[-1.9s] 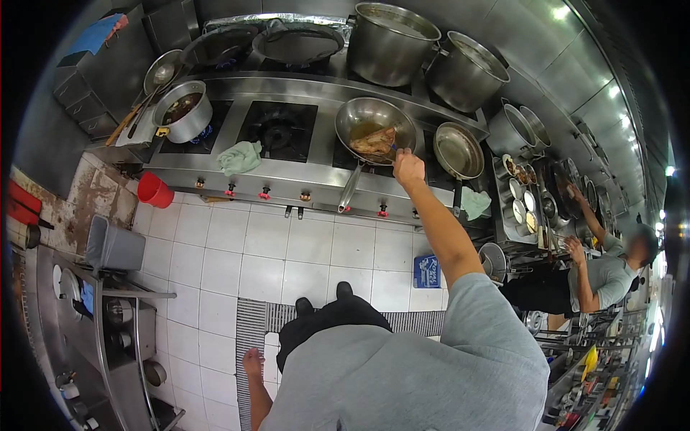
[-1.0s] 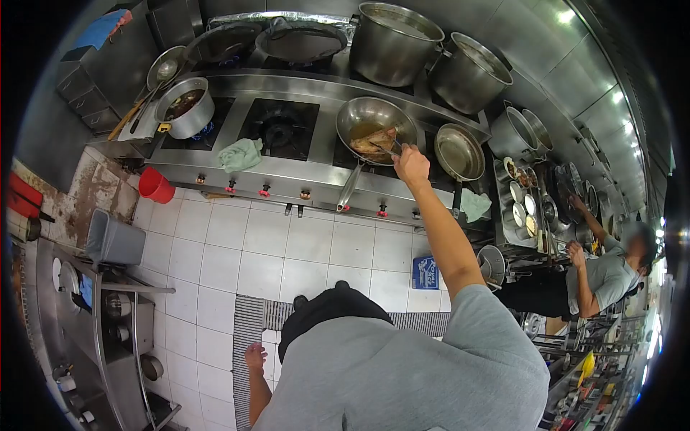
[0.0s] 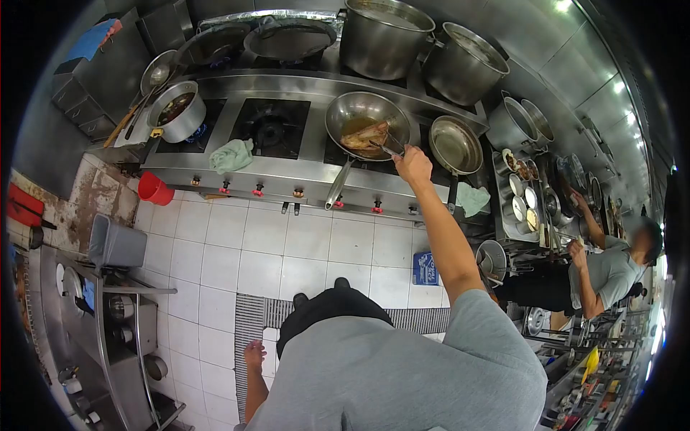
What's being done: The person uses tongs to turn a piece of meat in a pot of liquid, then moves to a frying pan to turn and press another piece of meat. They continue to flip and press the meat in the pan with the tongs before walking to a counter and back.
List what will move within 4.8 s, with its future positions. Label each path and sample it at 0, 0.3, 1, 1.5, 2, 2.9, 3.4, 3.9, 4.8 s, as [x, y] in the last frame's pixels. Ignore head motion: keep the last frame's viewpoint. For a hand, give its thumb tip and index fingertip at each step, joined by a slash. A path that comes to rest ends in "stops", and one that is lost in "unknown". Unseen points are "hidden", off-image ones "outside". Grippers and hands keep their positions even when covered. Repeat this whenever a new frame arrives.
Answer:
metal tongs: [392, 148] [396, 148] [397, 146] [384, 140] [373, 137] [400, 140] [401, 127] [394, 140] [392, 128]
left hand: [258, 341]/[260, 342] [260, 345]/[260, 346] [260, 342]/[262, 343] [262, 342]/[262, 342] [268, 351]/[270, 352] [263, 344]/[265, 344] [263, 346]/[264, 347] [274, 355]/[273, 354] [268, 331]/[269, 332]
right hand: [396, 156]/[406, 151] [399, 154]/[412, 146] [403, 153]/[416, 145] [379, 155]/[386, 149] [374, 145]/[380, 144] [404, 145]/[416, 144] [405, 133]/[416, 128] [394, 152]/[402, 150] [396, 134]/[398, 133]

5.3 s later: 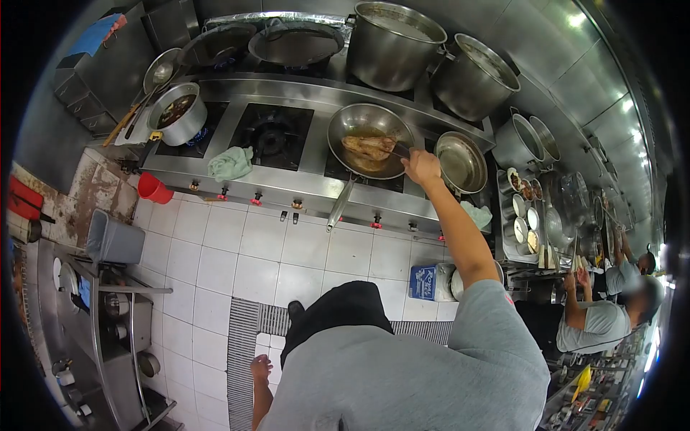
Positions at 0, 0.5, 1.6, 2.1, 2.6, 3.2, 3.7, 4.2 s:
metal tongs: [401, 152] [417, 146] [319, 265] [419, 171] [405, 145] [404, 139] [412, 157] [414, 155]
browned piece of meat: [369, 147] [371, 146] [371, 146] [371, 146] [373, 147] [377, 142] [384, 148] [384, 147]
left hand: [265, 355]/[267, 356] [253, 343]/[255, 343] [323, 292]/[318, 292] [336, 299]/[335, 295] [318, 353]/[317, 354] [307, 348]/[306, 347] [310, 336]/[308, 335] [311, 347]/[309, 346]
right hand: [403, 160]/[412, 157] [422, 152]/[425, 163] [332, 272]/[325, 277] [427, 182]/[430, 197] [402, 139]/[408, 147] [405, 142]/[417, 145] [412, 161]/[423, 166] [414, 158]/[428, 162]

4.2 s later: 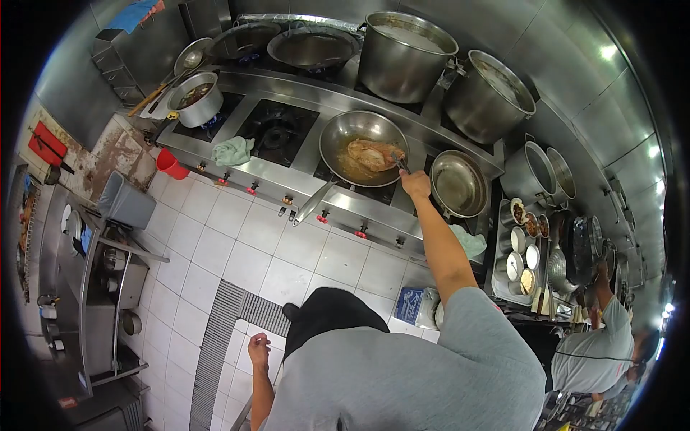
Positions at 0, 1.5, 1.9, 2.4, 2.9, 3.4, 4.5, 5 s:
metal tongs: [402, 167] [405, 178] [414, 167] [416, 187] [411, 336] [319, 289] [404, 351] [414, 362]
left hand: [265, 336]/[264, 335] [272, 351]/[271, 352] [275, 352]/[274, 353] [269, 360]/[273, 371] [253, 377]/[256, 380] [351, 427]/[361, 397] [254, 377]/[249, 372] [260, 379]/[254, 374]
right hand: [400, 169]/[418, 177] [408, 185]/[418, 193] [416, 176]/[420, 191] [417, 201]/[413, 211] [408, 348]/[405, 349] [313, 293]/[310, 301] [397, 358]/[401, 363] [408, 370]/[412, 376]

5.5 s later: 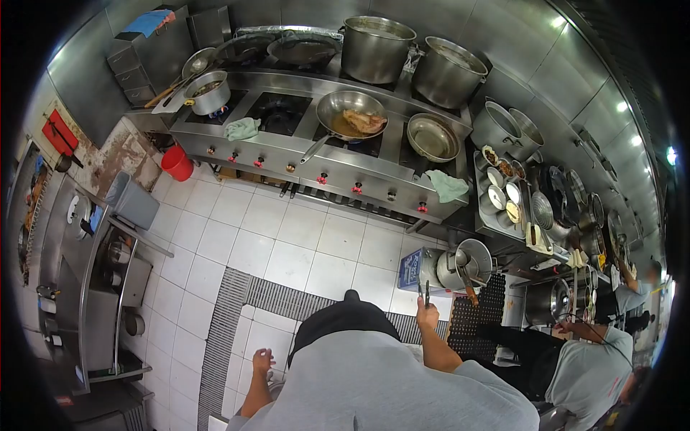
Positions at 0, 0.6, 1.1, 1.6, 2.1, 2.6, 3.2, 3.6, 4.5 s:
metal tongs: [424, 293] [425, 290] [391, 255] [350, 215] [349, 197] [378, 164] [386, 123] [381, 124] [377, 129]
left hand: [270, 349]/[266, 349] [267, 343]/[265, 343] [269, 319]/[268, 318] [314, 248]/[316, 246] [352, 207]/[355, 206] [321, 209]/[333, 221] [293, 233]/[314, 241] [291, 245]/[313, 249] [290, 242]/[309, 246]
right hand: [420, 298]/[426, 307] [421, 293]/[428, 303] [394, 266]/[402, 270] [359, 228]/[366, 220] [364, 207]/[366, 198] [382, 173]/[390, 168] [388, 122]/[396, 133] [380, 128]/[388, 130] [379, 135]/[386, 138]

